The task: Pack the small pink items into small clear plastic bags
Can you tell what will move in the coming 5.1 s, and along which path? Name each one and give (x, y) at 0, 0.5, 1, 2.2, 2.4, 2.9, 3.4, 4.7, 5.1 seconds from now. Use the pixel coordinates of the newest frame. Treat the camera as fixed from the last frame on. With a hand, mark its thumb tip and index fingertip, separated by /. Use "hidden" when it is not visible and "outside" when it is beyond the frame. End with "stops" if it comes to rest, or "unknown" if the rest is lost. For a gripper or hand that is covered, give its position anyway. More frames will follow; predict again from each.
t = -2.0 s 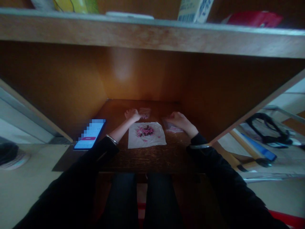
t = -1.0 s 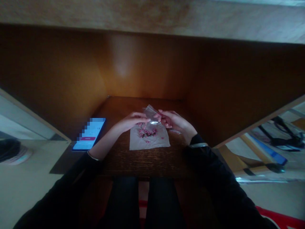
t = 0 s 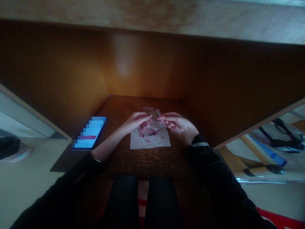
small clear plastic zip bag: (154, 120) (156, 123) (154, 129) (155, 133) (154, 132) (154, 129) (151, 126) (156, 117) (156, 122)
left hand: (151, 117)/(150, 121) (160, 125)/(156, 129) (165, 134)/(161, 138) (156, 122)/(152, 131) (155, 121)/(154, 129) (157, 119)/(154, 128) (154, 116)/(155, 124) (150, 119)/(155, 120) (149, 121)/(154, 115)
right hand: (161, 119)/(159, 119) (156, 120)/(155, 120) (155, 131)/(153, 134) (155, 121)/(157, 126) (153, 119)/(154, 124) (153, 118)/(153, 123) (152, 116)/(154, 124) (157, 118)/(156, 125) (155, 114)/(152, 117)

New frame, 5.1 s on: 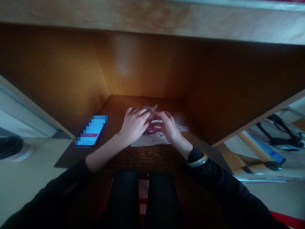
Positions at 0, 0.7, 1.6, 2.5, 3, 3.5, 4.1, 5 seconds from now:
small clear plastic zip bag: (155, 120) (154, 123) (157, 127) (150, 117) (157, 114) (159, 114) (160, 115) (151, 110)
left hand: (149, 119)/(154, 113) (143, 137)/(139, 127) (138, 142)/(132, 130) (132, 139)/(129, 138) (130, 136)/(127, 136) (130, 134)/(129, 135) (139, 127)/(138, 128) (149, 119)/(149, 126)
right hand: (155, 112)/(152, 115) (141, 120)/(143, 113) (135, 134)/(140, 108) (147, 120)/(144, 122) (151, 116)/(150, 119) (155, 117)/(154, 119) (155, 117)/(156, 121) (152, 119)/(153, 125)

